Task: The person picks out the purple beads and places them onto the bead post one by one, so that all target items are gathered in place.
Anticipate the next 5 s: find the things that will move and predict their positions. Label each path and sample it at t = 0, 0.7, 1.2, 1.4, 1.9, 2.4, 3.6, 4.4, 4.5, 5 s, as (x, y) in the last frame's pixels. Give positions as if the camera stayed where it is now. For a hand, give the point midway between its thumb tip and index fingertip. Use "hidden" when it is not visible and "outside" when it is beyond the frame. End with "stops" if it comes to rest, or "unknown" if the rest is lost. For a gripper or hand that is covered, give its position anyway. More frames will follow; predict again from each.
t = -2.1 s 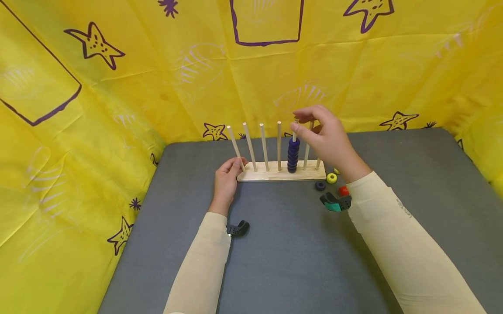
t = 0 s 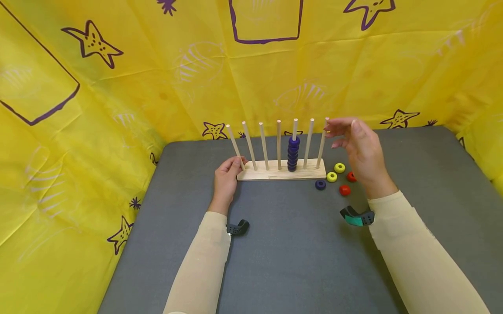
red bead: (344, 189) (344, 189) (381, 205) stops
right hand: (338, 123) (326, 148) (322, 164) (322, 167) (319, 172) (321, 177) (317, 185) (318, 180) stops

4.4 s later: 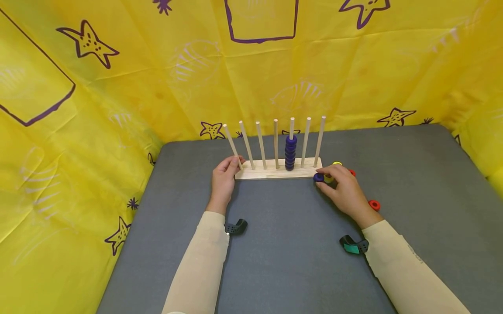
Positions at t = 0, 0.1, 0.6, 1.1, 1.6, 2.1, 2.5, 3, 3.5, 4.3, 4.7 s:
purple bead: (318, 177) (319, 176) (320, 175) (319, 171) (316, 162) (311, 153) (303, 141) (296, 130) (293, 122) (292, 119) (293, 118)
right hand: (316, 179) (316, 178) (317, 177) (316, 173) (313, 165) (308, 153) (300, 142) (293, 130) (289, 122) (288, 119) (288, 118)

